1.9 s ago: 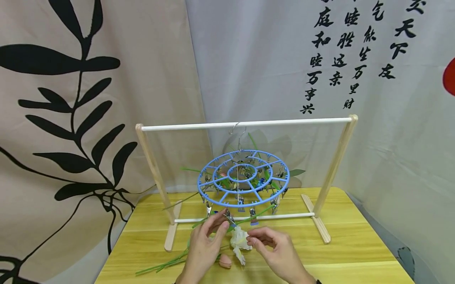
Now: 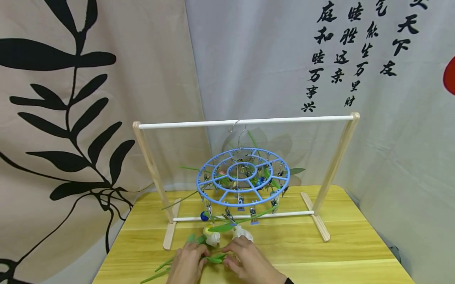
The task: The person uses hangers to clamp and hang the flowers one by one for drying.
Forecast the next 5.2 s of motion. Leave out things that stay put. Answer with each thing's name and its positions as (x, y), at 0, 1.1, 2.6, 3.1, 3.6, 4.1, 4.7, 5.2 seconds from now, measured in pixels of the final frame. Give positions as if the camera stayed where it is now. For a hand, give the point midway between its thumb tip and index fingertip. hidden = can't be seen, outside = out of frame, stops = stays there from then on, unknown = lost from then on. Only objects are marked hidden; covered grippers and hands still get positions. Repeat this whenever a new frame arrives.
pink tulip with green stem: (213, 258) (243, 269) (248, 263) (255, 249) (264, 246) (271, 247) (269, 247) (267, 240)
left hand: (206, 259) (239, 264) (237, 249) (243, 247) (248, 230) (251, 218) (245, 211) (245, 213)
right hand: (220, 257) (242, 262) (242, 250) (254, 239) (261, 234) (268, 231) (267, 227) (263, 221)

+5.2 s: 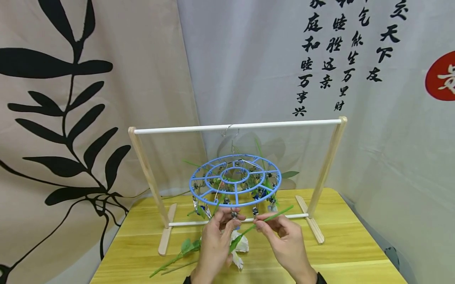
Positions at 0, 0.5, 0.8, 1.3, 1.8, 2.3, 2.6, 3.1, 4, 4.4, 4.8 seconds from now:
left hand: (238, 215) (235, 215) (235, 216) (234, 215) (233, 214) (233, 214) (233, 214) (232, 218) (212, 245) (193, 251) (194, 262)
right hand: (256, 222) (257, 221) (256, 221) (255, 224) (254, 224) (254, 223) (253, 224) (254, 225) (254, 228) (253, 236) (248, 247)

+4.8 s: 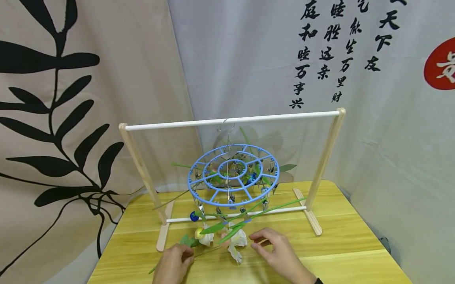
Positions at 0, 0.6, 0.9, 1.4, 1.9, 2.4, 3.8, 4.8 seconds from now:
white iris with thin stem: (237, 240) (237, 245) (241, 241) (257, 240) (267, 241) (275, 238) (279, 246) (268, 243)
left hand: (192, 258) (196, 264) (203, 262) (215, 260) (222, 262) (216, 249) (253, 217) (224, 225)
right hand: (246, 242) (240, 252) (235, 254) (232, 257) (237, 258) (245, 251) (272, 235) (271, 238)

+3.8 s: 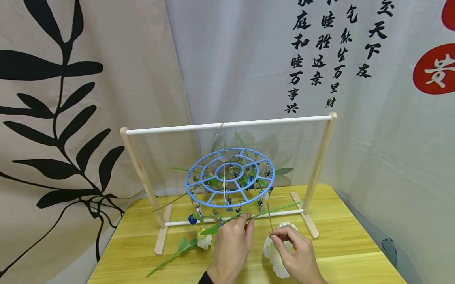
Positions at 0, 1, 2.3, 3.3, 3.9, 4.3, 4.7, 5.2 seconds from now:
white iris with thin stem: (274, 245) (263, 242) (245, 246) (247, 246) (248, 245) (249, 245) (248, 249) (246, 250)
left hand: (249, 218) (221, 226) (209, 223) (218, 211) (231, 210) (224, 211) (214, 211) (212, 213)
right hand: (268, 236) (267, 239) (251, 237) stops

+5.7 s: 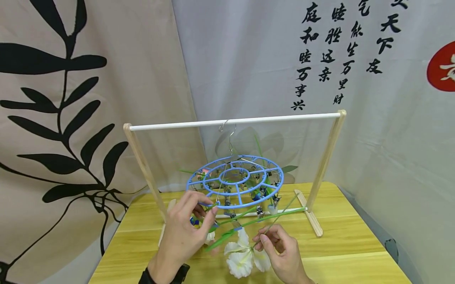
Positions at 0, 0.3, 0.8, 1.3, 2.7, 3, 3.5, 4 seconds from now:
white iris with thin stem: (251, 249) (252, 249) (241, 252) (241, 251) (254, 258) (256, 251) (254, 240) (244, 239)
left hand: (212, 209) (207, 206) (205, 206) (198, 201) (242, 221) (240, 222) (234, 220) (231, 220)
right hand: (259, 237) (258, 231) (246, 220) (244, 227) (240, 232) (243, 232) (251, 224) (245, 225)

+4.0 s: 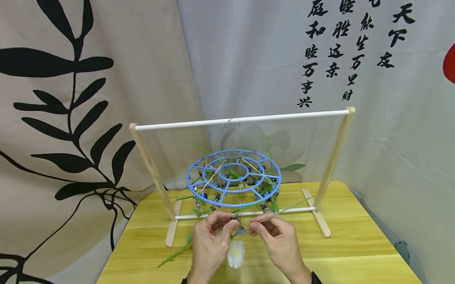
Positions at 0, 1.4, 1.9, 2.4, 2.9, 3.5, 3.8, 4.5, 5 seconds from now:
white iris with thin stem: (235, 245) (231, 254) (242, 245) (259, 227) stops
white rose with leafy stem: (188, 245) (188, 245) (188, 245) (188, 245) (196, 240) (195, 242) (196, 246) (206, 248) (218, 261)
left hand: (235, 219) (243, 217) (245, 217) (236, 242) (193, 245) (178, 260) (177, 259) (188, 250) (208, 257)
right hand: (249, 225) (250, 227) (256, 222) (268, 220) (278, 225) (288, 234) (286, 236) (265, 241) (239, 255)

